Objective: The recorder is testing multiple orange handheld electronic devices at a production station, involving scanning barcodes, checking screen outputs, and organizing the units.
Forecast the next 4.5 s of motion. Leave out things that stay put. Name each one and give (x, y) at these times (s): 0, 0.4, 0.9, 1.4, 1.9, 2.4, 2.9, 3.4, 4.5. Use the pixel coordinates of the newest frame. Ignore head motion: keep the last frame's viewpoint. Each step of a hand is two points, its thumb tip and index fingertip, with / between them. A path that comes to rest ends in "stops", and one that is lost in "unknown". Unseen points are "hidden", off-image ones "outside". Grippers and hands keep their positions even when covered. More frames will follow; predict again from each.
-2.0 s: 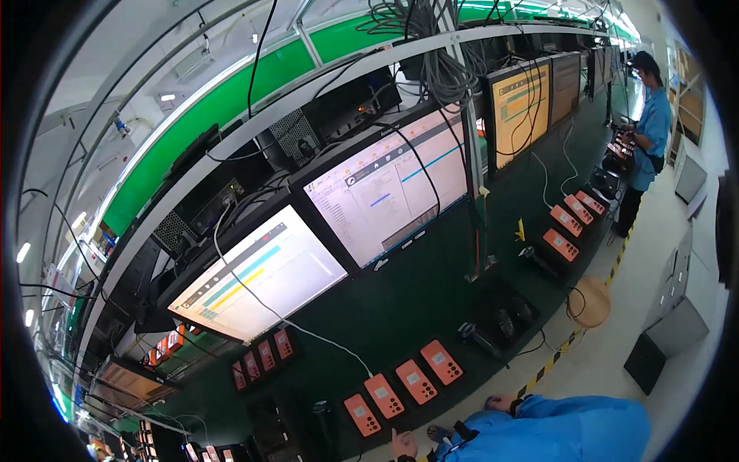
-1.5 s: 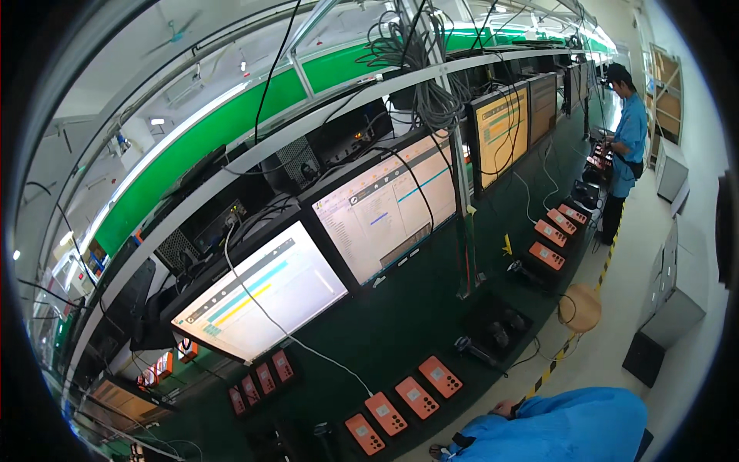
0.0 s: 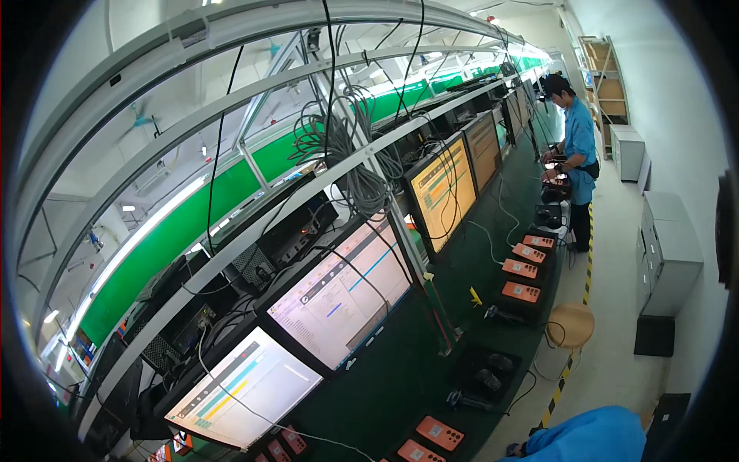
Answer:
right hand: (497, 445)/(500, 443) (503, 444)/(506, 443) (518, 445)/(520, 443) (545, 444)/(544, 442) (542, 455)/(542, 451) (559, 448)/(555, 442) (553, 450)/(550, 448) (520, 455)/(520, 451) outside/(440, 444)

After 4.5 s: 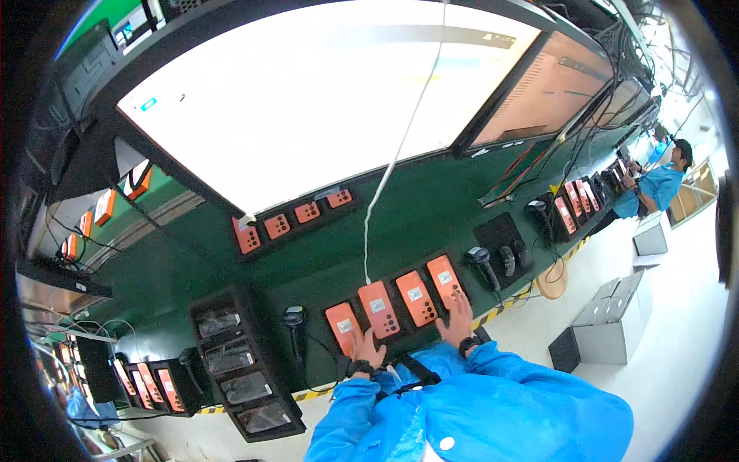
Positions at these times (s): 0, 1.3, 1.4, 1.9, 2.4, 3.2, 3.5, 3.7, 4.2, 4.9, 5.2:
orange smartphone: (379, 310) (379, 310) (379, 310) (395, 315) (384, 314) (374, 317) stops
white USB cable: (375, 199) (375, 199) (375, 199) (336, 189) (367, 194) (399, 203) (431, 167) (420, 170) (372, 179) (318, 188) (313, 199)
black barcode scanner: (296, 326) (296, 326) (296, 326) (296, 326) (296, 326) (295, 329) (347, 349) (370, 343) (387, 328) (402, 331) (404, 324)
left hand: (382, 347)/(370, 329) (382, 336)/(373, 325) (380, 325)/(370, 317) (390, 322)/(384, 312) (383, 315)/(372, 309) (308, 343)/(299, 339) (359, 353)/(357, 360) (382, 351)/(377, 356) (398, 335)/(392, 341) (413, 339)/(408, 345) (415, 332)/(407, 335)

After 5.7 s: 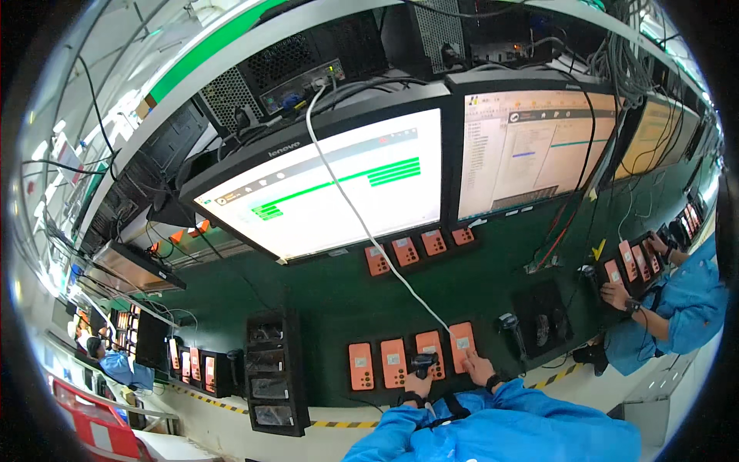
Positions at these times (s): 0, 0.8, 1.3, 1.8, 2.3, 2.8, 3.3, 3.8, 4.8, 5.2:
white USB cable: (375, 243) (389, 247) (426, 264) (365, 251) (346, 258) (410, 288) stops
black barcode scanner: (421, 366) (365, 356) (319, 359) (319, 359) (319, 359) (319, 359) (319, 359) (319, 359) hidden hidden
white USB cable: hidden hidden hidden hidden hidden hidden (148, 288) (148, 288) (160, 289) (164, 300)
left hand: (431, 372)/(424, 375) (376, 364)/(366, 364) (389, 353)/(370, 335) (429, 365)/(428, 357) (405, 373)/(384, 357) outside outside outside (178, 363)/(179, 362) (178, 369)/(179, 365)
right hand: (466, 361)/(469, 352) (445, 347)/(447, 348) (433, 349)/(441, 351) (430, 350)/(429, 350) (424, 336)/(425, 335) (443, 383)/(440, 370) (292, 450)/(295, 447) (207, 428)/(211, 427) (175, 343)/(180, 346) (181, 345)/(183, 352)

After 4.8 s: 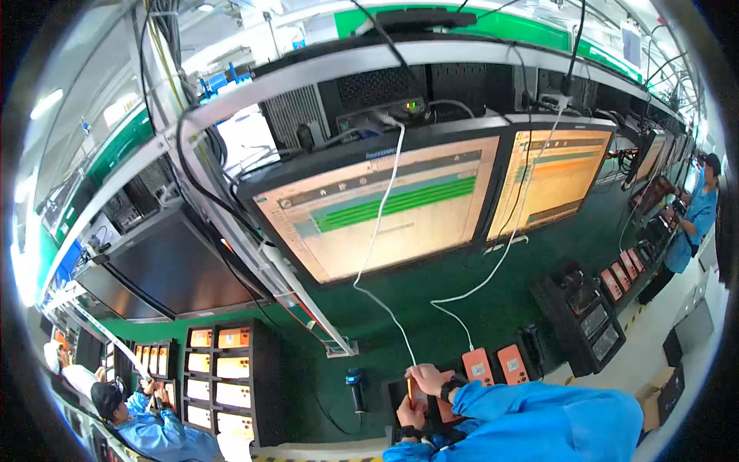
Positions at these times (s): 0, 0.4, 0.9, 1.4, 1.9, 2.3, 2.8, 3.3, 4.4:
white USB cable: (357, 283) (388, 295) (394, 318) (368, 307) (361, 308) (351, 313) (352, 307) (378, 307) (330, 307)
blue and black barcode scanner: (356, 387) (356, 387) (353, 384) (391, 415) (423, 412) (428, 413) (433, 411) (368, 401) (357, 390)
left hand: (421, 400)/(415, 399) (423, 410)/(417, 405) (362, 395)/(346, 390) (407, 428)/(399, 425) (436, 428)/(431, 429) (441, 428)/(436, 430) (445, 427)/(438, 423) (383, 410)/(373, 407) (444, 401)/(444, 394)
right hand: (411, 368)/(409, 373) (441, 361)/(438, 374) (464, 386)/(460, 392) (454, 383)/(453, 384) (451, 381)/(448, 382) (454, 380)/(448, 376) (458, 380)/(449, 382) (436, 387)/(451, 382) (454, 388)/(454, 385)

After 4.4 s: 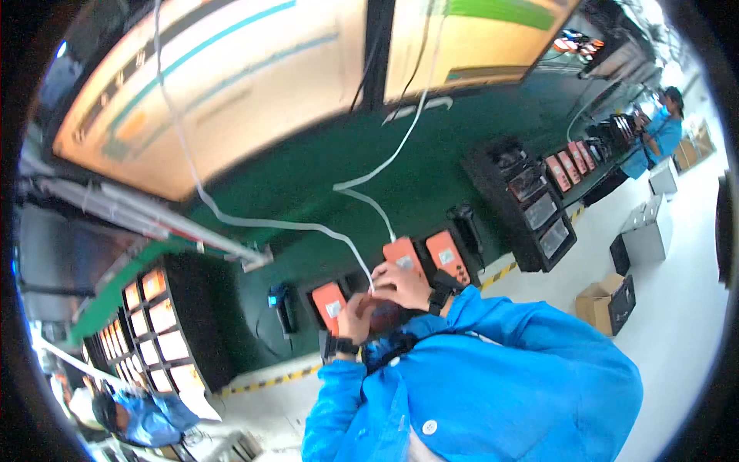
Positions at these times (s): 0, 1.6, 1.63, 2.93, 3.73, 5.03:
orange smartphone: (379, 310) (333, 219) stops
white USB cable: (225, 217) (280, 138) stops
white USB cable: (375, 172) (371, 155) (369, 156) (447, 169) (356, 179) (372, 170)
black barcode scanner: (465, 226) (465, 226) (465, 226) (474, 240) (471, 225) (471, 225)
left hand: (371, 308)/(369, 299) (325, 274)/(320, 263) (327, 273)/(320, 263) (437, 263)/(422, 256) (438, 259)/(430, 252) (418, 248)/(413, 242)
right hand: (377, 294)/(377, 289) (412, 226)/(419, 218) (411, 228)/(418, 220) (469, 245)/(476, 239) (450, 236)/(446, 235) (504, 312)/(500, 312)

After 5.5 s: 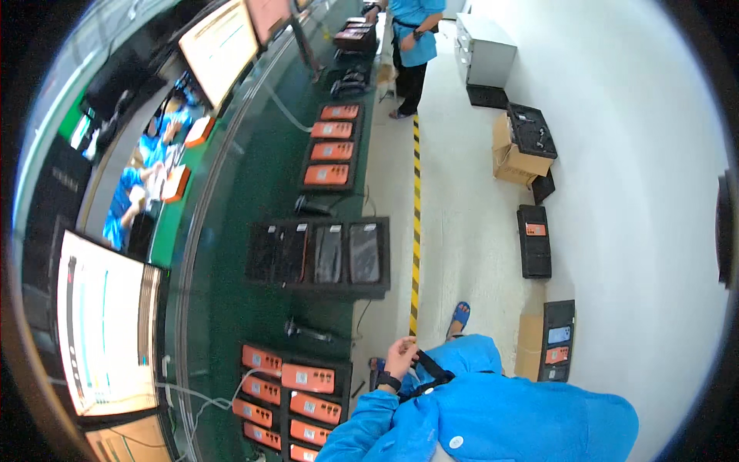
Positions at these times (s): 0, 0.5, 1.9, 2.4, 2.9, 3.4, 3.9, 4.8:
left hand: (415, 346)/(416, 340) (477, 265)/(476, 262) (399, 150)/(398, 152) (363, 158)/(352, 162) (367, 170)/(352, 178) (362, 169)/(353, 180) stops
right hand: (493, 365)/(493, 365) (526, 268)/(525, 269) (436, 115)/(437, 117) (403, 133)/(402, 135) (358, 120)/(351, 116) (362, 126)/(350, 125) (360, 122)/(353, 123) (353, 119)/(344, 120)

